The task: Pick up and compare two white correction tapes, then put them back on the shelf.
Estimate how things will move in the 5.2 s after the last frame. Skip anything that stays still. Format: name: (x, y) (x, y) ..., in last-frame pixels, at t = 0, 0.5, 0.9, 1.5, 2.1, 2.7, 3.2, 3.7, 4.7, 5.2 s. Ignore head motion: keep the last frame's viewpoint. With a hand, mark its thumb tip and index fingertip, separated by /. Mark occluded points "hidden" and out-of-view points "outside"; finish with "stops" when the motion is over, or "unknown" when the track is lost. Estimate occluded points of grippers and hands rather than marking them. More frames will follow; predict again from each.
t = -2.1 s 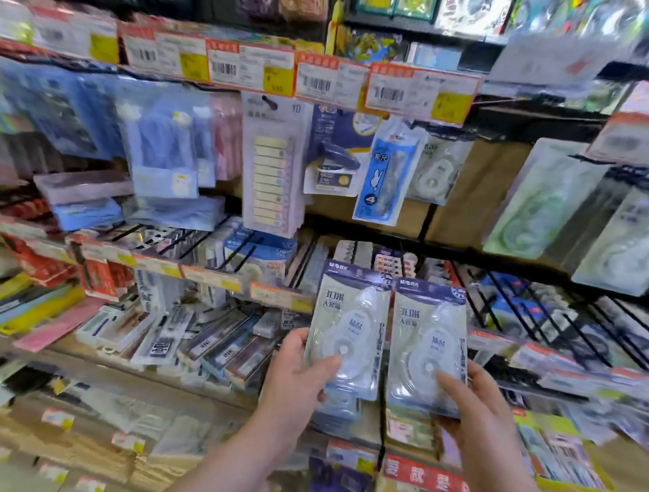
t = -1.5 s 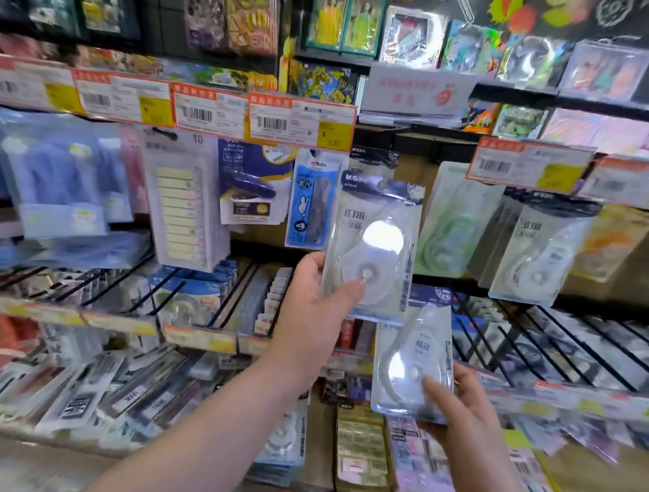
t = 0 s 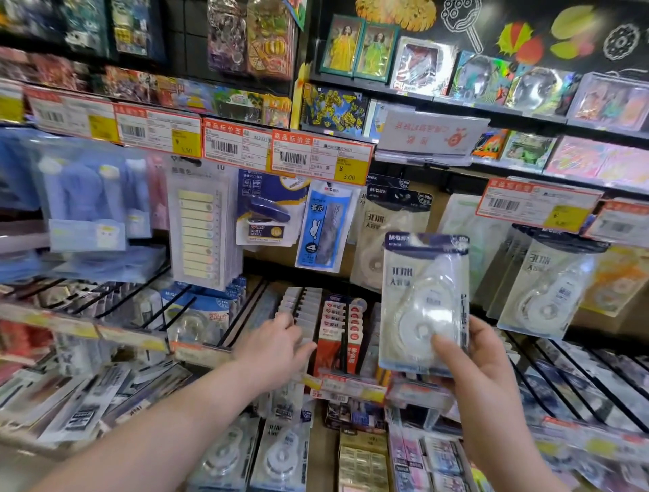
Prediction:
white correction tape pack: (425, 304) (406, 255) (404, 258) (388, 240) (382, 226) stops
white correction tape pack: (282, 451) (282, 451) (282, 451) (282, 451) (282, 451) (282, 451) (282, 451) (282, 451) (281, 455) (303, 455)
left hand: (316, 338)/(301, 337) (314, 337)/(302, 340) (313, 339)/(299, 344) (312, 338)/(298, 344) (313, 336)/(299, 343) (307, 349)/(302, 331) (225, 450)/(224, 437) (210, 481)/(214, 452) (236, 442)/(219, 426) (223, 456)/(203, 452)
right hand: (431, 332)/(438, 310) (415, 284)/(423, 263) (412, 289)/(419, 269) (391, 260)/(399, 248) (380, 265)/(394, 257) (344, 339)/(349, 311) (274, 421)/(280, 385) (272, 480)/(277, 453) (281, 453)/(307, 445) (301, 471)/(319, 465)

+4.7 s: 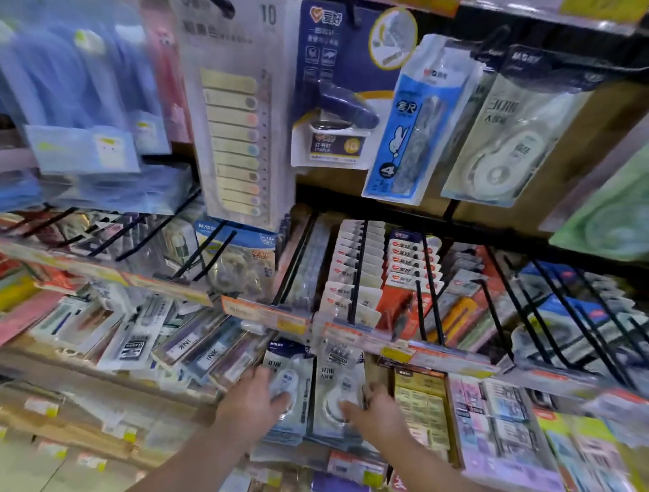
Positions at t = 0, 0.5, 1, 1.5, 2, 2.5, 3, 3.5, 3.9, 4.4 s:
white correction tape pack: (286, 387) (275, 392) (269, 423) (272, 478) (306, 483) (495, 404) outside outside (607, 163) (602, 133)
white correction tape pack: (338, 398) (362, 401) (384, 427) (386, 463) (454, 463) (604, 423) (613, 398) (627, 381) outside outside
left hand: (293, 388)/(272, 368) (281, 402)/(258, 394) (273, 437)/(257, 412) (276, 482)/(274, 450) (306, 469)/(309, 436) (457, 388)/(453, 353) (584, 240)/(581, 209) (577, 211)/(564, 187) (542, 179)/(520, 180) (422, 308)/(391, 290)
right hand: (339, 398)/(364, 388) (362, 418)/(379, 412) (379, 452)/(414, 433) outside/(417, 460) outside/(466, 462) (587, 458)/(598, 435) (600, 423)/(619, 406) (614, 409)/(619, 382) (646, 400)/outside (634, 332)/outside

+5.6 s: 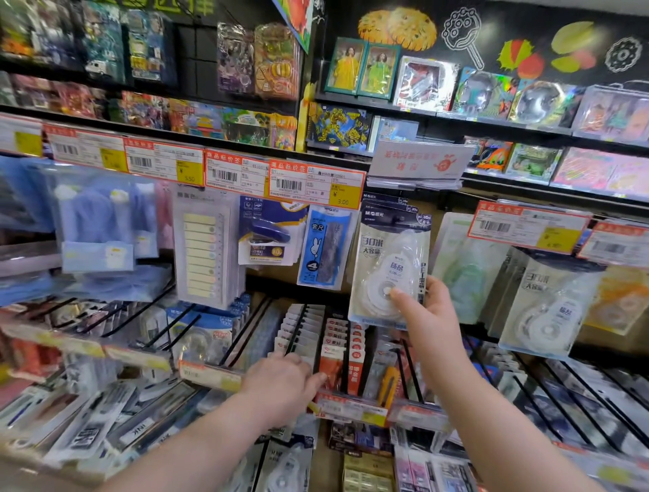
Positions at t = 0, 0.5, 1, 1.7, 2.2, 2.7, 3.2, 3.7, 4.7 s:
white correction tape pack: (390, 269) (384, 248) stops
white correction tape pack: (233, 471) (233, 471) (233, 471) (233, 471) (233, 471) (233, 471) (233, 471) (231, 467) outside
white correction tape pack: (284, 469) (284, 469) (284, 469) (284, 469) (284, 469) (284, 469) (284, 469) (284, 478) outside
left hand: (324, 371)/(307, 373) (322, 371)/(307, 371) (322, 370)/(309, 372) (315, 386)/(308, 362) (235, 477)/(232, 453) outside/(215, 459) (221, 490)/(218, 457) (225, 473)/(212, 471) outside
right hand: (391, 288)/(408, 269) (383, 265)/(401, 253) (388, 292)/(397, 278) (372, 387)/(375, 366) (301, 467)/(307, 443) outside/(295, 482) (284, 478)/(300, 461) (280, 477)/(312, 455) outside

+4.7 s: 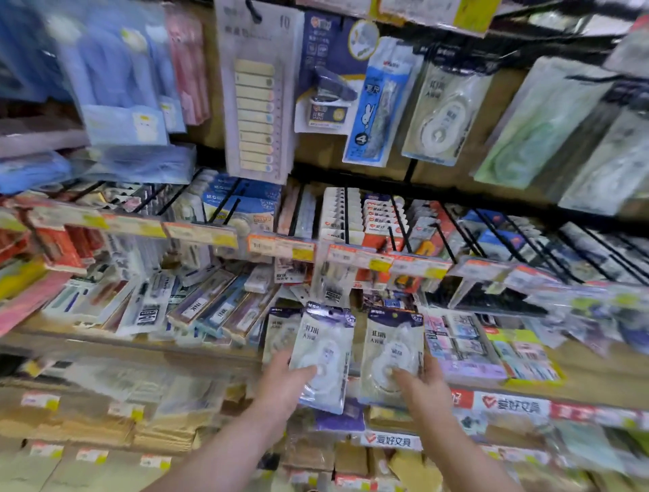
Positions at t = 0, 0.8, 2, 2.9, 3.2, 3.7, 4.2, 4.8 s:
white correction tape pack: (322, 357) (391, 273) (531, 109) (545, 52) (545, 52) hidden hidden hidden
white correction tape pack: (391, 358) (460, 287) (501, 249) (501, 220) (494, 161) (498, 127) (472, 125) (447, 116)
left hand: (317, 369)/(312, 351) (375, 291)/(371, 277) (479, 143)/(474, 132) (399, 213)/(376, 206) (391, 232)/(364, 231) (388, 238)/(362, 239) (384, 237)/(362, 240) (383, 237)/(361, 245)
right hand: (387, 369)/(407, 353) (456, 306)/(473, 278) (506, 261)/(523, 234) (502, 233)/(530, 200) (496, 186)/(526, 141) (501, 149)/(533, 107) (476, 141)/(500, 112) (452, 125)/(473, 108)

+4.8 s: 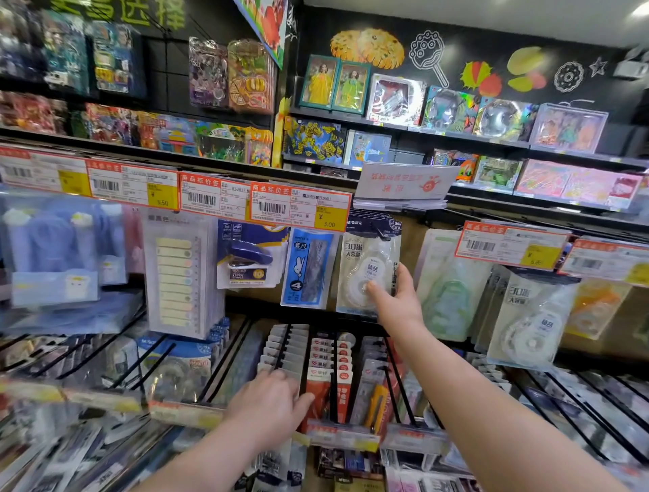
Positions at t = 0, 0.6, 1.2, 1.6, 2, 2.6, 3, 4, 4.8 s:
left hand: (313, 392)/(295, 399) (311, 379)/(292, 380) (285, 427)/(287, 393) outside outside outside outside outside outside
right hand: (369, 279)/(392, 260) (356, 354)/(360, 331) (305, 424)/(310, 397) outside/(264, 484) outside outside outside outside outside

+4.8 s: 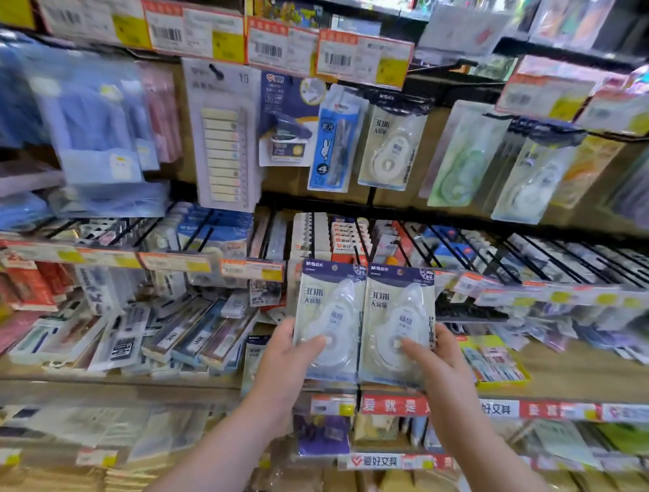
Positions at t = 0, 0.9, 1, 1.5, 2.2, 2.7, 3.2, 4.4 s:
white correction tape pack: (330, 320) (360, 213) (357, 208) (352, 200) (362, 194) (418, 173) (434, 149) (405, 145)
white correction tape pack: (398, 325) (451, 156) (449, 154) (437, 148) (417, 140) (427, 99) hidden hidden
left hand: (329, 337)/(325, 320) (352, 231)/(346, 214) (348, 228)/(344, 211) (339, 220)/(337, 203) (353, 218)/(343, 199) (397, 197)/(396, 179) (416, 176)/(408, 161) (387, 164)/(381, 166)
right hand: (392, 338)/(409, 314) (434, 179)/(446, 152) (428, 177)/(449, 150) (419, 176)/(441, 147) (403, 164)/(418, 150) (405, 255)/(406, 271) (401, 256)/(405, 276) (403, 257)/(421, 279)

